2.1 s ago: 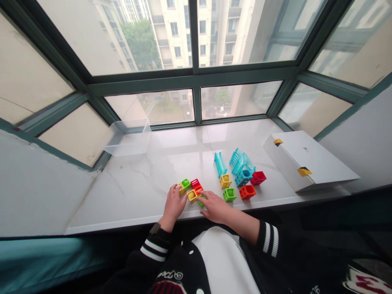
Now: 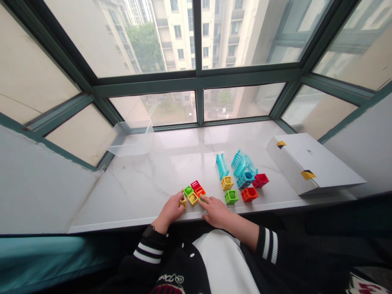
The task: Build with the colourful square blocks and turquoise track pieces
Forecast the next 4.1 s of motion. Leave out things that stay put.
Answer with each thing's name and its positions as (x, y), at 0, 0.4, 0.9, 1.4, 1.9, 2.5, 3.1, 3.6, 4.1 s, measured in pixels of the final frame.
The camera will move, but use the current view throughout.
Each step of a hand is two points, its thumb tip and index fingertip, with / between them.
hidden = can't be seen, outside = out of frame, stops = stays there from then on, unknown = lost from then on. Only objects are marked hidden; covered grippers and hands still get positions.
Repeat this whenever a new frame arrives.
yellow square block: (183, 202) (179, 200) (189, 193) (202, 199) (203, 196) (223, 181) (238, 170) (231, 175) (229, 175)
left hand: (180, 207)/(187, 201) (177, 203)/(179, 196) (187, 197)/(188, 188) (199, 203)/(204, 189) (200, 198)/(203, 186) (224, 186)/(218, 180) (225, 187)/(223, 175) (225, 187)/(225, 179) (225, 188)/(225, 181)
right hand: (203, 217)/(198, 201) (204, 217)/(198, 202) (202, 206)/(197, 188) (205, 206)/(199, 193) (204, 203)/(200, 189) (223, 186)/(217, 175) (242, 176)/(237, 167) (235, 180)/(229, 172) (232, 179)/(229, 175)

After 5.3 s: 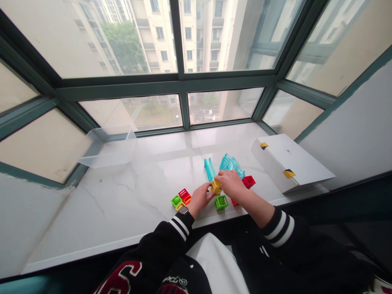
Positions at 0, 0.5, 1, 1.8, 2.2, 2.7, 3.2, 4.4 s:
green square block: (194, 213) (194, 213) (194, 213) (192, 212) (195, 212) (203, 199) (202, 199) (198, 204)
left hand: (214, 194)/(214, 186) (189, 189)/(188, 182) (163, 212)/(162, 207) (185, 203)/(185, 199) (184, 203)/(185, 199) (185, 204)/(183, 196) (202, 207)/(197, 195) (192, 198)/(197, 193)
right hand: (218, 187)/(217, 183) (222, 185)/(218, 183) (212, 192)/(205, 182) (190, 218)/(194, 207) (195, 215)/(197, 207) (206, 207)/(205, 192) (204, 206)/(205, 193) (205, 210)/(201, 197)

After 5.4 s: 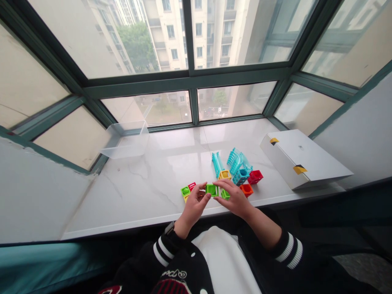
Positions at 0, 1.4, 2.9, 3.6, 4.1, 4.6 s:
green square block: (212, 190) (230, 190) stops
left hand: (209, 194)/(207, 184) (228, 200)/(225, 186) (202, 192)/(203, 186) (189, 201)/(186, 190) stops
right hand: (216, 196)/(213, 184) (236, 194)/(230, 184) stops

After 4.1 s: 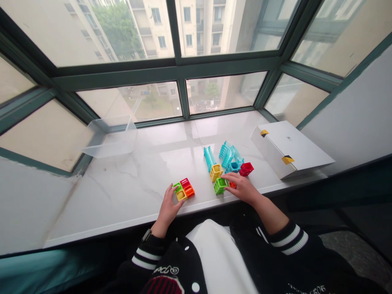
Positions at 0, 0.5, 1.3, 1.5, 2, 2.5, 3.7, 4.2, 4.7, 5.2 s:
green square block: (178, 188) (178, 188) (178, 188) (179, 192) (179, 192) (173, 195) (184, 188) (189, 188) (198, 190) (207, 188)
left hand: (182, 199)/(179, 187) (181, 199)/(179, 188) (186, 201)/(183, 191) (183, 198)/(182, 192) (181, 196)/(182, 195) (176, 194)/(172, 197) (183, 188)/(186, 188) (189, 193)/(185, 182) (197, 195)/(193, 182) (207, 194)/(202, 183)
right hand: (226, 187)/(220, 178) (226, 187)/(220, 178) (195, 211)/(187, 198) (193, 213)/(185, 196) (193, 211)/(186, 196) (193, 211)/(186, 197) (192, 196)/(188, 181) (196, 192)/(191, 179) (202, 194)/(197, 181) (210, 190)/(204, 179)

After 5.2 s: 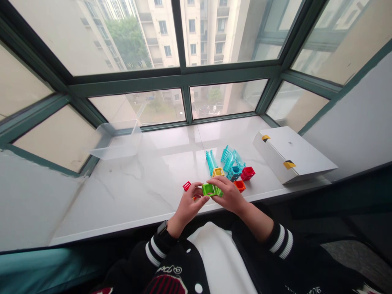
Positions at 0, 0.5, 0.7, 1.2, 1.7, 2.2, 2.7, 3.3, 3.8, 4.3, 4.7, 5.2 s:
green square block: (209, 189) (219, 184) (229, 178) (227, 180) (226, 179) (226, 180) (228, 179) (223, 183) stops
yellow square block: (187, 199) (187, 199) (187, 199) (187, 199) (187, 199) (187, 199) (190, 200) (189, 199) (187, 201) (183, 204) (182, 192) (190, 188)
left hand: (208, 196)/(204, 186) (218, 194)/(213, 180) (219, 196)/(215, 181) (224, 194)/(222, 182) (223, 194)/(222, 183) (223, 194)/(222, 183) (189, 193)/(188, 187) (190, 203)/(190, 192) (189, 204)/(191, 192) (185, 205)/(188, 191) (181, 194)/(179, 185) (188, 196)/(181, 181)
right hand: (212, 193)/(206, 182) (223, 191)/(218, 176) (232, 185)/(229, 172) (231, 186)/(226, 175) (230, 186)/(224, 176) (229, 187)/(224, 176) (229, 187)/(224, 176) (229, 188)/(223, 176) (221, 186)/(214, 179) (221, 184)/(214, 181) (221, 184)/(214, 181) (199, 197)/(195, 178)

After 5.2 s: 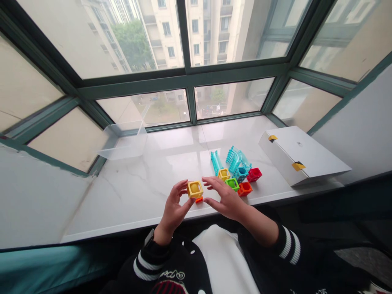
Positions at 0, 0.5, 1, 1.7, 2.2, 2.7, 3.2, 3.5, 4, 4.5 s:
yellow square block: (195, 189) (204, 189) (204, 190) (208, 189) (210, 187) (231, 166) (232, 163) (229, 166) (225, 169) (224, 171)
left hand: (194, 198)/(187, 182) (201, 198)/(196, 180) (204, 200)/(197, 182) (207, 198)/(201, 182) (211, 193)/(206, 182) (219, 175)/(219, 168) (222, 179)/(221, 168) stops
right hand: (205, 199)/(201, 179) (208, 195)/(204, 182) (210, 198)/(206, 179) (214, 193)/(210, 176) (214, 192)/(209, 176) (233, 170)/(230, 159) (236, 167)/(232, 156) (232, 169)/(226, 161) (229, 171)/(222, 163) (228, 173)/(222, 165)

